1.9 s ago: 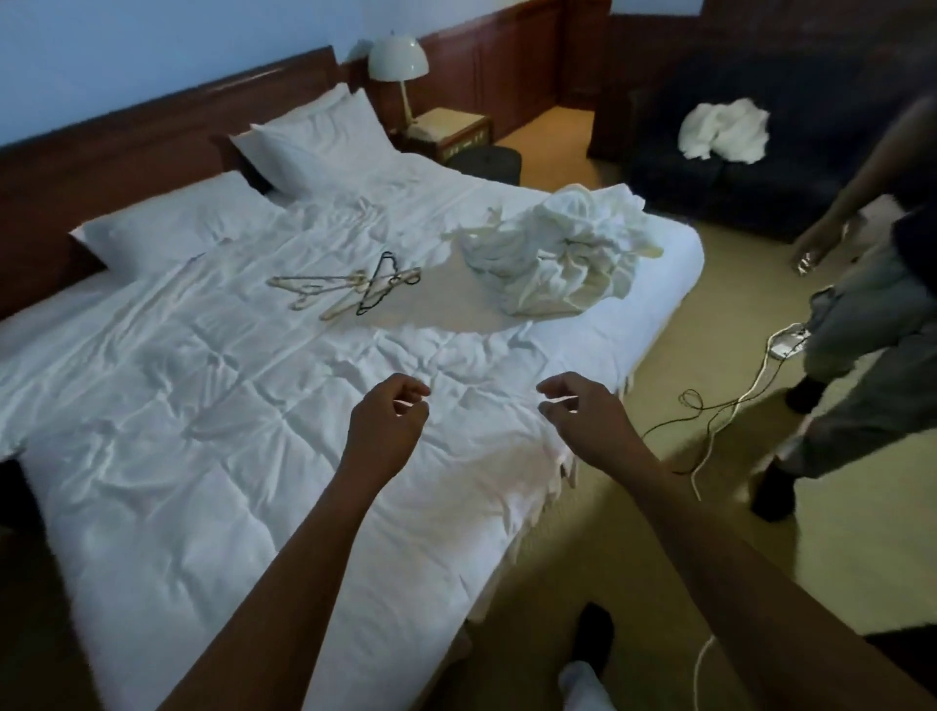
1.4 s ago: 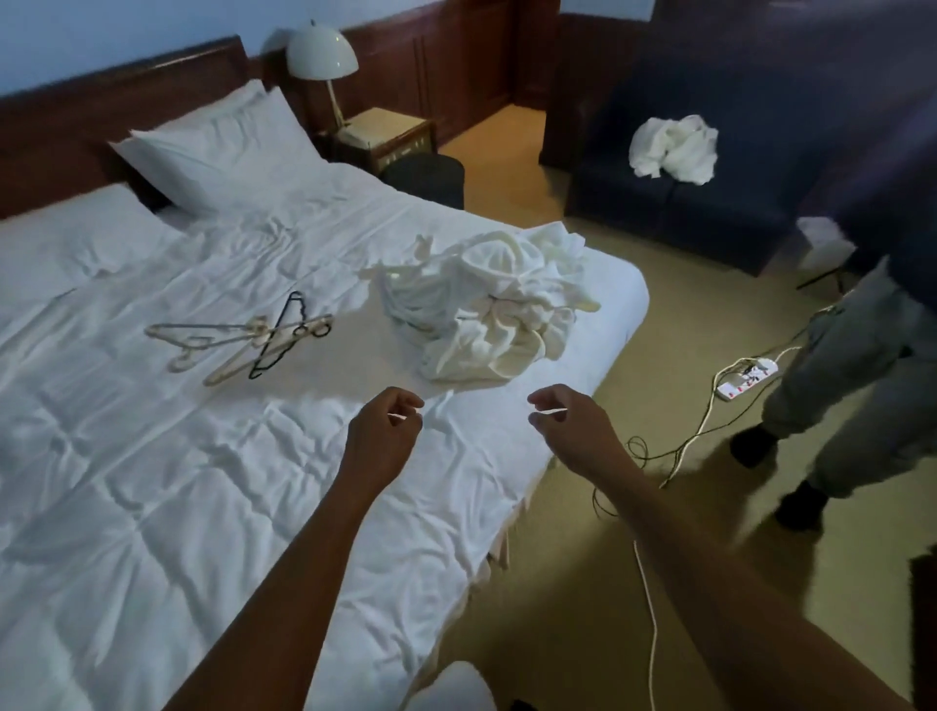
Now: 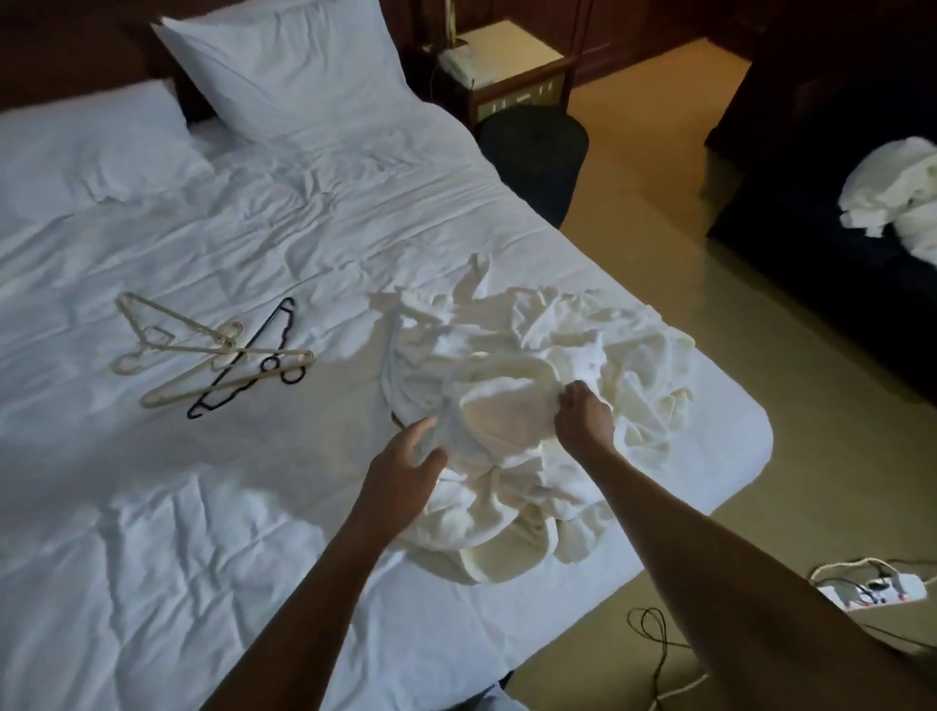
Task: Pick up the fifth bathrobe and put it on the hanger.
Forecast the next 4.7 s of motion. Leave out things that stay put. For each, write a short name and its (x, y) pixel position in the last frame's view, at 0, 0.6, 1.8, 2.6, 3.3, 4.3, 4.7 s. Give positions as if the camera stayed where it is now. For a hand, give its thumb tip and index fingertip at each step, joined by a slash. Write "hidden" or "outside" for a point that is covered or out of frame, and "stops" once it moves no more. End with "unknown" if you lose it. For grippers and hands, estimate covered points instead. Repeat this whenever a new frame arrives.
white bathrobe: (520, 396) (489, 427) (316, 539) (327, 556) (275, 621) outside outside
left hand: (447, 444)/(437, 416) (398, 461)/(414, 440) (82, 669)/(137, 687) outside (91, 682)/(186, 694) unknown
right hand: (566, 401)/(562, 404) (440, 491)/(413, 474) (151, 692)/(120, 653) (303, 606)/(266, 556) (165, 705)/(111, 710) outside outside

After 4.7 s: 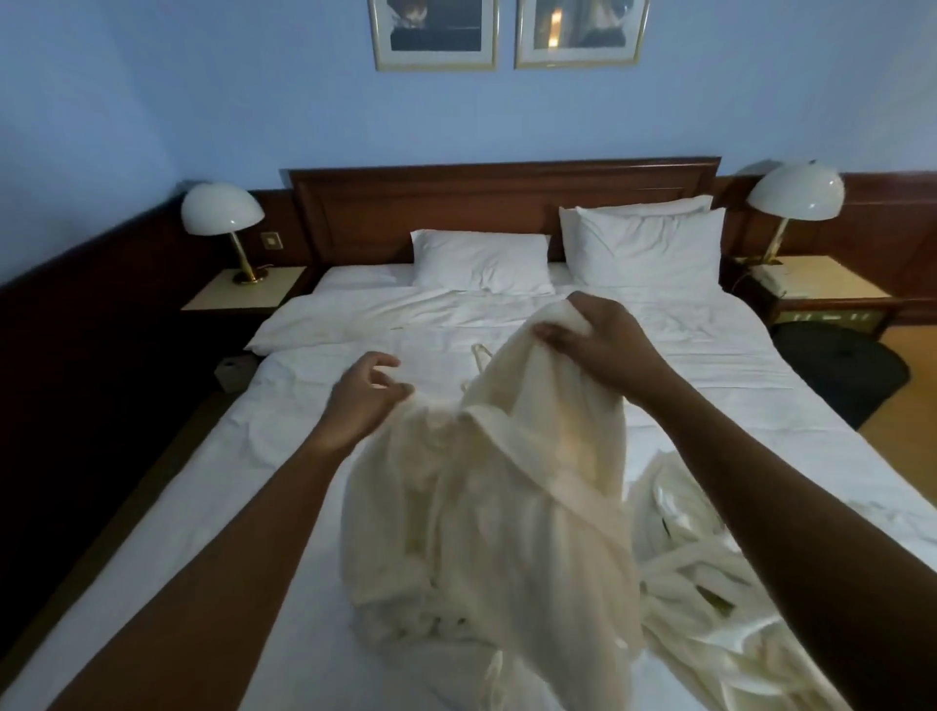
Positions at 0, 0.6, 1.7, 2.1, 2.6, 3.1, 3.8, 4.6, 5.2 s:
white bathrobe: (505, 513) (507, 469) (548, 529) (544, 509) (481, 499) (550, 465) (551, 531) (560, 507) (535, 473)
left hand: (415, 387)/(402, 366) (464, 338)/(485, 309) (528, 500)/(527, 481) (481, 420)/(487, 413) (491, 269)/(491, 288) (516, 369)/(526, 376) (525, 347)/(532, 355) (514, 343)/(522, 352) (485, 319)/(480, 314)
right hand: (534, 323)/(555, 332) (590, 394)/(601, 404) (646, 372)/(634, 339) (721, 431)/(702, 404) (473, 453)/(510, 419) (580, 277)/(570, 288) (534, 442)/(543, 386) (695, 386)/(684, 381) (565, 383)/(569, 368)

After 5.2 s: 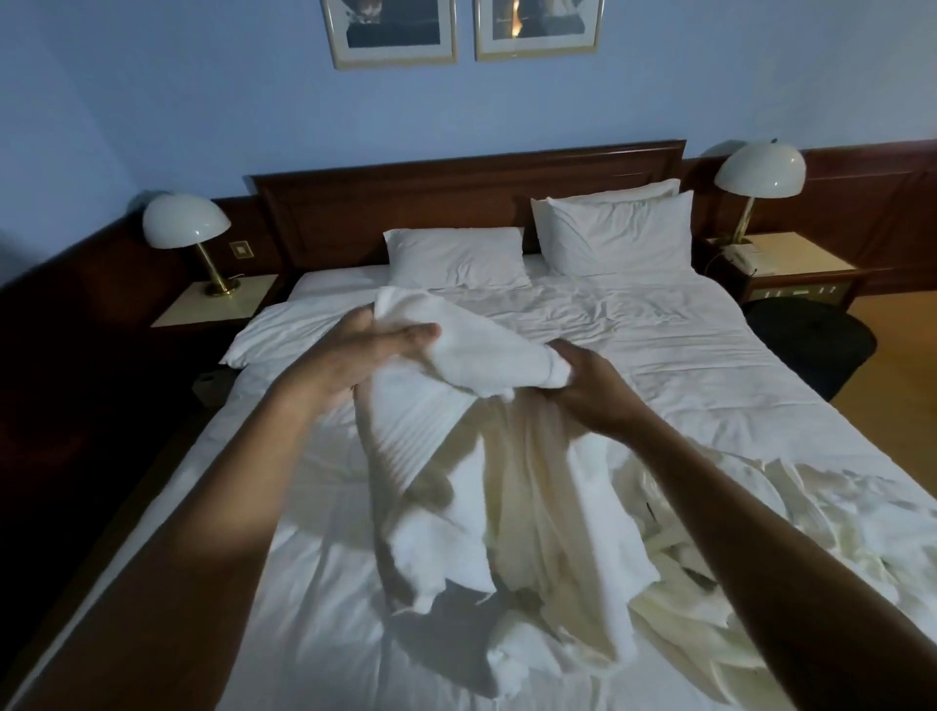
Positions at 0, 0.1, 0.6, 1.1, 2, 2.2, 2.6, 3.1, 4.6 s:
white bathrobe: (505, 476) (517, 448) (522, 329) (483, 362) (477, 494) (492, 517) (505, 483) (478, 497) (480, 471)
left hand: (442, 326)/(439, 319) (444, 344)/(437, 287) (481, 237)/(413, 189) (404, 50)/(428, 114) (368, 349)/(343, 367) (452, 398)/(439, 350) (435, 311)/(441, 303) (355, 385)/(362, 374) (386, 324)/(355, 343)
right hand: (529, 383)/(535, 366) (541, 326)/(545, 300) (556, 71)/(525, 103) (591, 153)/(589, 177) (580, 341)/(572, 326) (536, 322)/(519, 307) (587, 350)/(578, 311) (613, 327)/(610, 315) (573, 328)/(569, 337)

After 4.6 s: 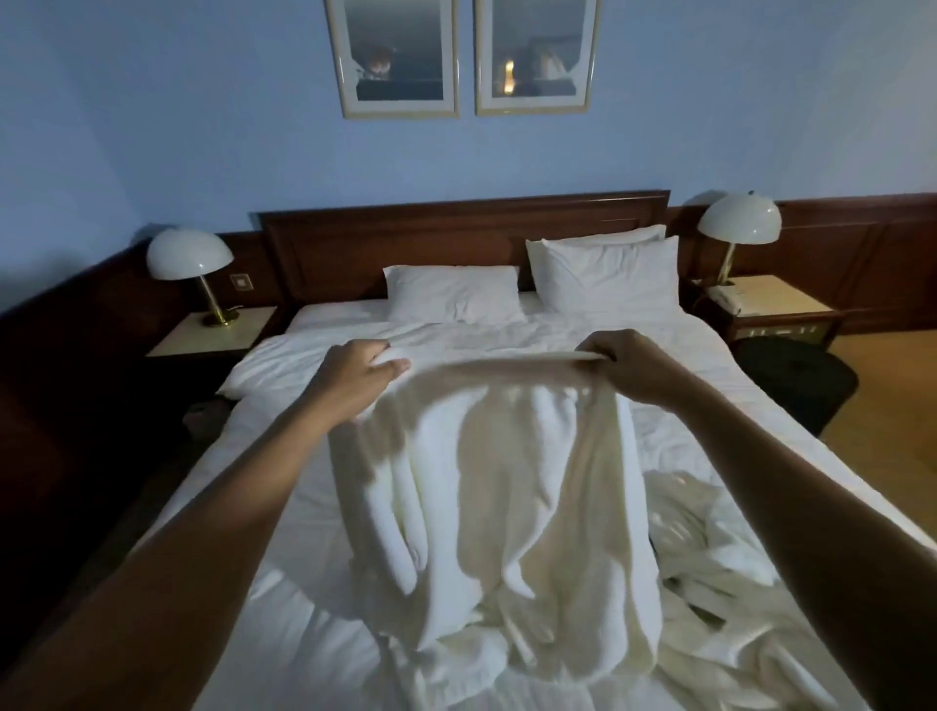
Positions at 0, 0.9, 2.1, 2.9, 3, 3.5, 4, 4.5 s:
white bathrobe: (498, 506) (503, 561) (517, 577) (501, 574) (498, 571) (495, 585) (502, 606) (507, 591)
beige plastic hanger: hidden (513, 426) (509, 449) (513, 510) (507, 518) (496, 537) (489, 556) (492, 564)
left hand: (408, 362)/(379, 379) (435, 477)/(438, 479) (458, 517)/(454, 519) (434, 489)/(440, 493) (442, 493)/(448, 497) (445, 506)/(453, 506) (458, 501)/(465, 504) (459, 498)/(468, 497)
right hand: (585, 368)/(581, 376) (568, 469)/(562, 464) (545, 475)/(547, 456) (569, 535)/(555, 502) (566, 537)/(547, 507) (556, 564)/(537, 521) (552, 584)/(534, 536) (561, 598)/(539, 546)

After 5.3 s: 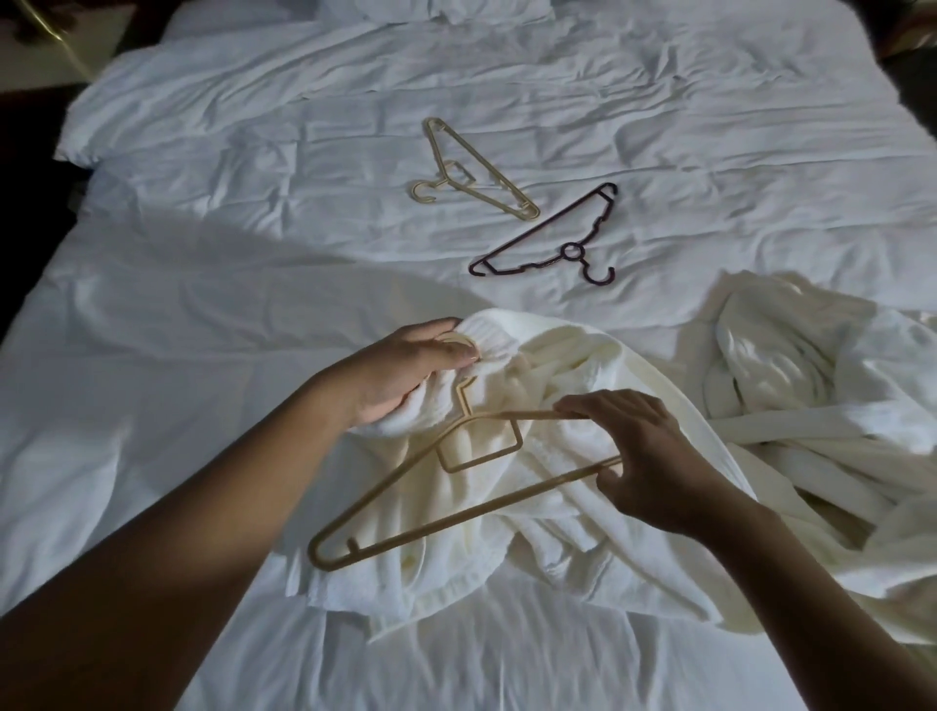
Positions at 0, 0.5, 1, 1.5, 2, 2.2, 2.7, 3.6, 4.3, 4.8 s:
white bathrobe: (520, 498) (508, 492) (508, 493) (517, 495) (510, 486) (513, 488) (515, 497) (509, 468) (504, 472) (567, 328)
beige plastic hanger: (480, 466) (482, 419) (497, 411) (540, 398) (518, 372) (506, 384) (479, 418) (475, 349) (497, 366) outside
left hand: (472, 357)/(483, 338) (474, 371)/(481, 351) (494, 390)/(500, 368) (416, 419)/(405, 422) (475, 468)/(450, 452) (440, 380)/(417, 343) (422, 402)/(403, 396) (434, 347)/(422, 367) (472, 483)/(406, 424) (486, 181)/(440, 204)
right hand: (605, 474)/(559, 407) (583, 443)/(566, 363) (539, 411)/(553, 304) (553, 377)/(552, 352) (518, 344)/(525, 323) (502, 368)/(515, 346) (596, 397)/(586, 363) (571, 327)/(580, 321) (530, 343)/(548, 342) outside

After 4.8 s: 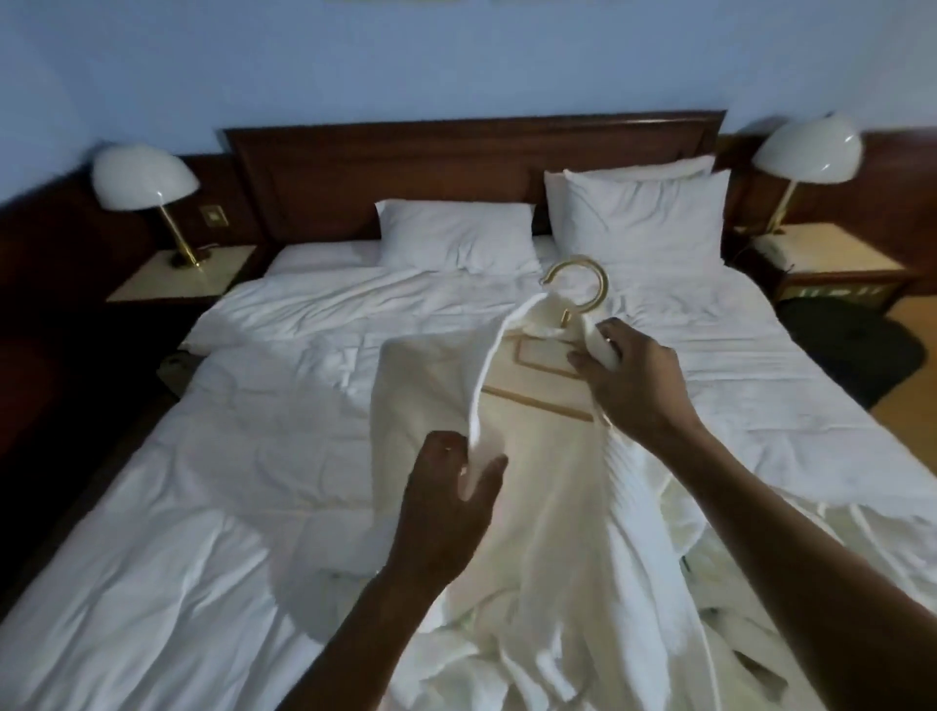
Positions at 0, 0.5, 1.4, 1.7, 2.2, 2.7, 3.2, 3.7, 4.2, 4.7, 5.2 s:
white bathrobe: (527, 513) (651, 314) (580, 165) (596, 190) (602, 334) (493, 383) (521, 386) (552, 447) (552, 467) (535, 464) (551, 482)
beige plastic hanger: (546, 369) outside outside outside outside (420, 71) (411, 11) (559, 104) (549, 177) (546, 187) (564, 193)
left hand: (495, 454)/(477, 458) outside unknown
right hand: (574, 352)/(595, 357) outside outside outside outside (808, 69)/(846, 139) (797, 137)/(778, 189) outside outside/(567, 4) outside/(592, 15) outside/(590, 4)

